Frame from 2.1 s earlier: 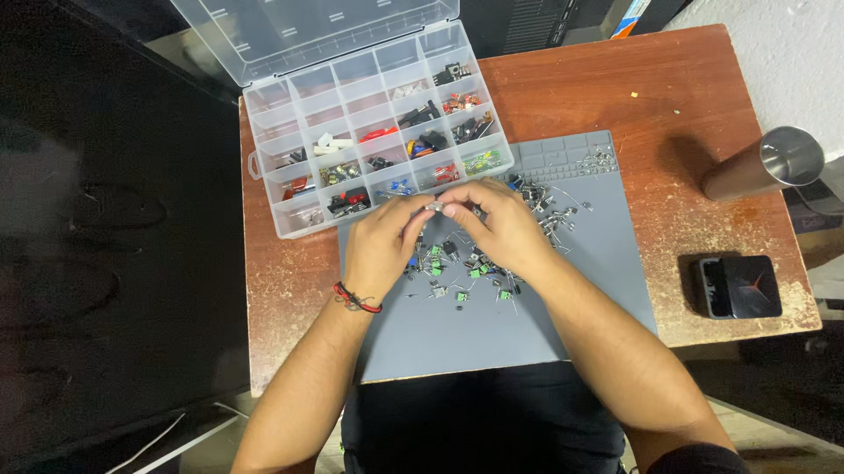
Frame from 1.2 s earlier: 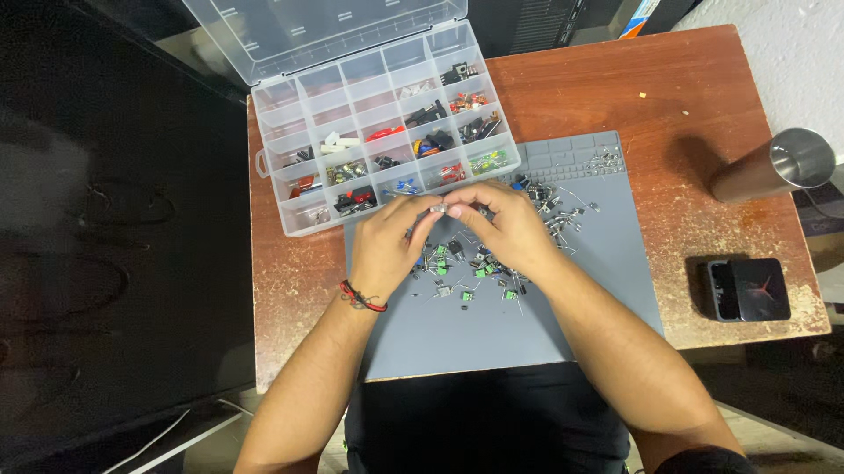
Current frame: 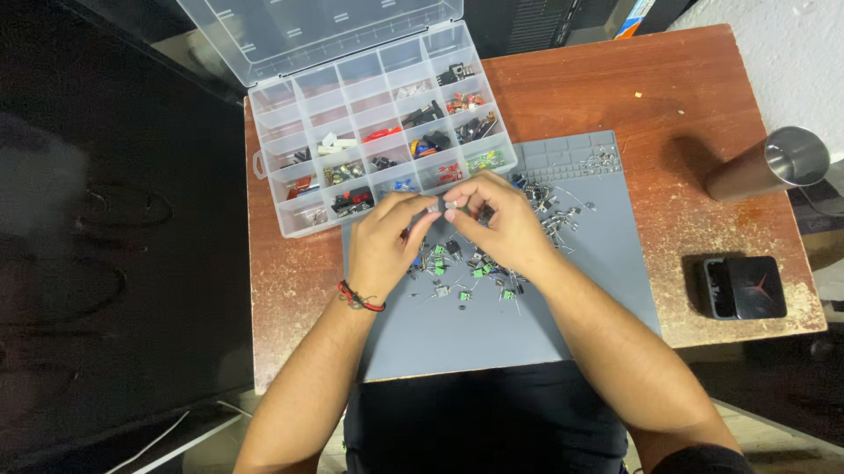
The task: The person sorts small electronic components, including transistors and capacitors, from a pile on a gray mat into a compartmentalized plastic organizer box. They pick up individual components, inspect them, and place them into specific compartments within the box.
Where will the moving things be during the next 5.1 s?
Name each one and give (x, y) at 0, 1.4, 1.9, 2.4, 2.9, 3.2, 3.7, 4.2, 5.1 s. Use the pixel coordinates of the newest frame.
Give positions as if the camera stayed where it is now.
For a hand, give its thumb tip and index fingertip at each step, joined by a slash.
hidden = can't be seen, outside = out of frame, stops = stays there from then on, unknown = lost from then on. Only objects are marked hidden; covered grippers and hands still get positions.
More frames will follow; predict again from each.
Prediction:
right hand: (452, 212)/(448, 197) (447, 210)/(443, 197) (446, 207)/(436, 200) (450, 218)/(448, 196) (450, 214)/(447, 196) (444, 222)/(442, 197) (439, 217)/(437, 197) (442, 221)/(440, 208) (444, 214)/(432, 203)

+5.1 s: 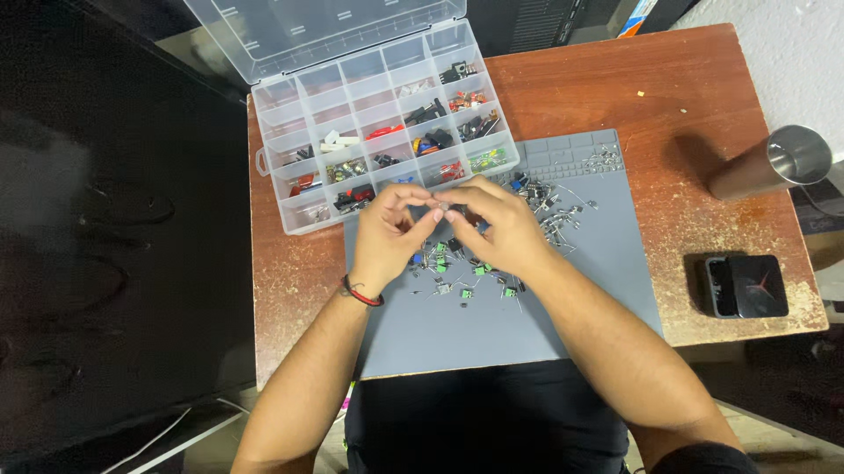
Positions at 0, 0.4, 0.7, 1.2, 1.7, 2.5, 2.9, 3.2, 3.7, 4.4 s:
small silver metal connector: (442, 205) (438, 208) (444, 214) (440, 217) (433, 207) (439, 204) (448, 211) (447, 217) (426, 223) (426, 223)
left hand: (438, 214)/(427, 199) (440, 214)/(446, 197) (443, 219)/(447, 206) (445, 225)/(441, 213) (439, 213)/(431, 200) (436, 211)/(425, 188) (448, 220)/(441, 204) (448, 220)/(441, 210) (415, 207)/(425, 201) (447, 233)/(458, 230)
right hand: (446, 211)/(435, 200) (467, 192)/(462, 180) (485, 179)/(472, 167) (450, 144)/(460, 132) (423, 80)/(414, 47) (445, 207)/(432, 196) (447, 209)/(447, 205) (443, 214)/(455, 224) (468, 188)/(473, 186) (517, 152)/(514, 148)

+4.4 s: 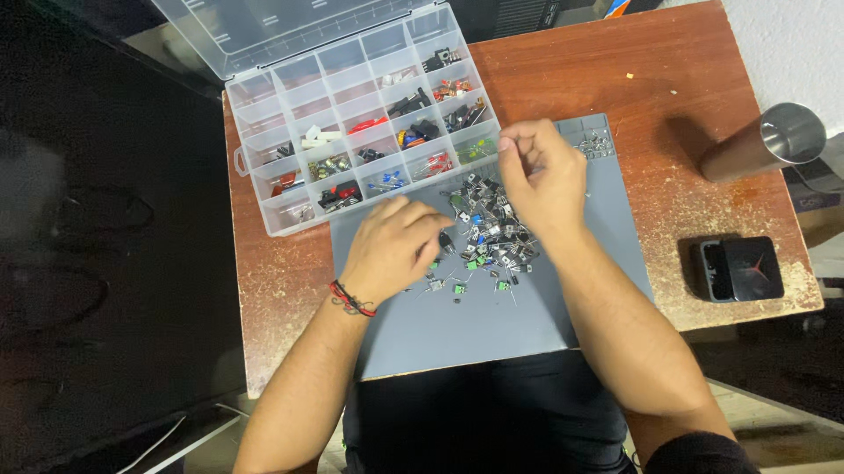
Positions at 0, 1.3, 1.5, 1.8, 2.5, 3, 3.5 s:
left hand: (437, 229)/(449, 226) (441, 222)/(451, 216) (439, 220)/(447, 217) (435, 219)/(441, 213) (432, 219)/(436, 211) (440, 215)/(447, 211) (412, 171)/(413, 161)
right hand: (506, 142)/(503, 138) (457, 228)/(461, 214) (454, 224)/(453, 216) (450, 214)/(449, 211) (451, 212)/(446, 207) (452, 213)/(447, 204) (459, 197)/(454, 189)

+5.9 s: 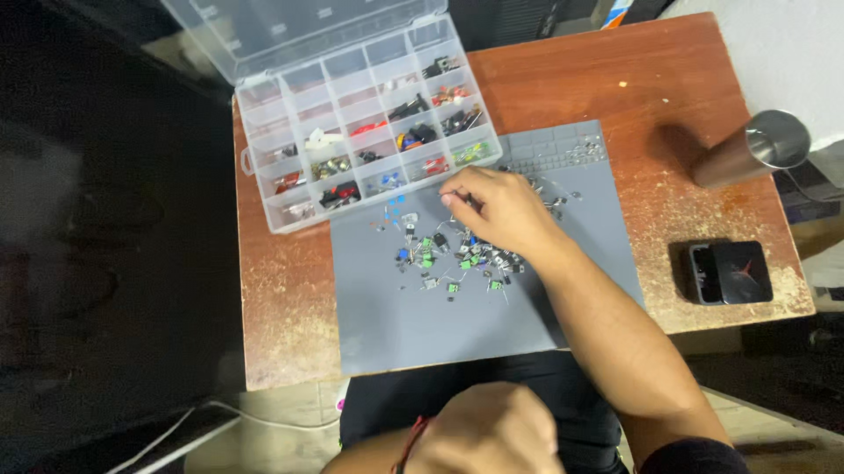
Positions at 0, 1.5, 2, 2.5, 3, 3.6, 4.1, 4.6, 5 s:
small silver metal connector: (410, 220) hidden hidden hidden (429, 195) (431, 189) (432, 192) (433, 195) (427, 202)
small silver USB socket: (430, 282) hidden hidden (442, 201) (442, 193) (445, 192) (442, 191) (442, 191) hidden
left hand: outside (422, 216)/(431, 224) (412, 197)/(397, 207) (410, 215)/(410, 216) (429, 202)/(435, 189) (428, 195)/(435, 184) (413, 201)/(425, 187) (431, 200)/(438, 188) (404, 182)/(424, 180)
right hand: (451, 197)/(448, 197) (431, 288)/(434, 273) (440, 263)/(433, 257) (442, 209)/(439, 199) (446, 202)/(442, 185) (443, 201)/(441, 184) (444, 197)/(441, 189) (441, 198)/(439, 187) (437, 208)/(438, 188)

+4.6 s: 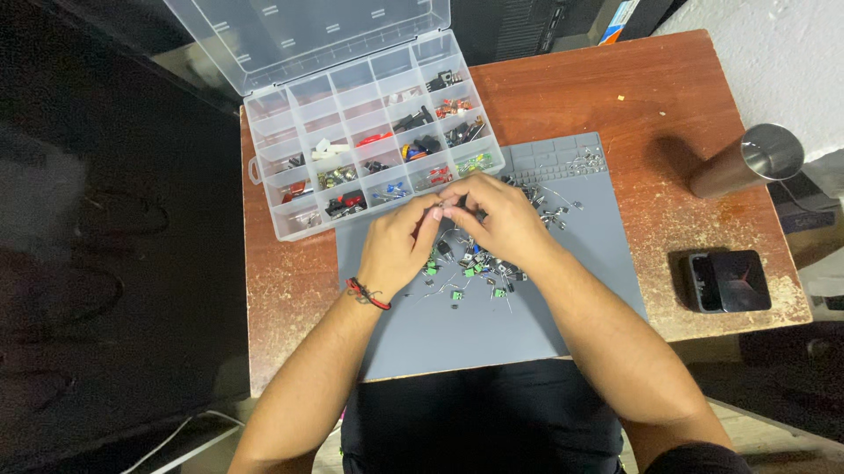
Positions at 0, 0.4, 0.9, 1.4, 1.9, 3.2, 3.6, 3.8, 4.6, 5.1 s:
small silver metal connector: (439, 207) (434, 213) (427, 221) (420, 229) (440, 202) hidden hidden hidden hidden hidden
left hand: (437, 212)/(444, 200) (411, 194)/(430, 192) (402, 191)/(420, 193) (415, 195)/(431, 197) (440, 209)/(430, 202) (392, 93)/(392, 83) (421, 160)/(425, 141) (439, 203)/(448, 184) (439, 199)/(441, 190) (445, 204)/(445, 200)
right hand: (448, 210)/(445, 199) (443, 219)/(444, 200) (422, 235)/(428, 221) (424, 235)/(420, 218) (449, 207)/(457, 200) (454, 201)/(464, 197) (456, 194)/(463, 185) (452, 195)/(459, 187) (452, 194)/(442, 180) (455, 200)/(449, 191)

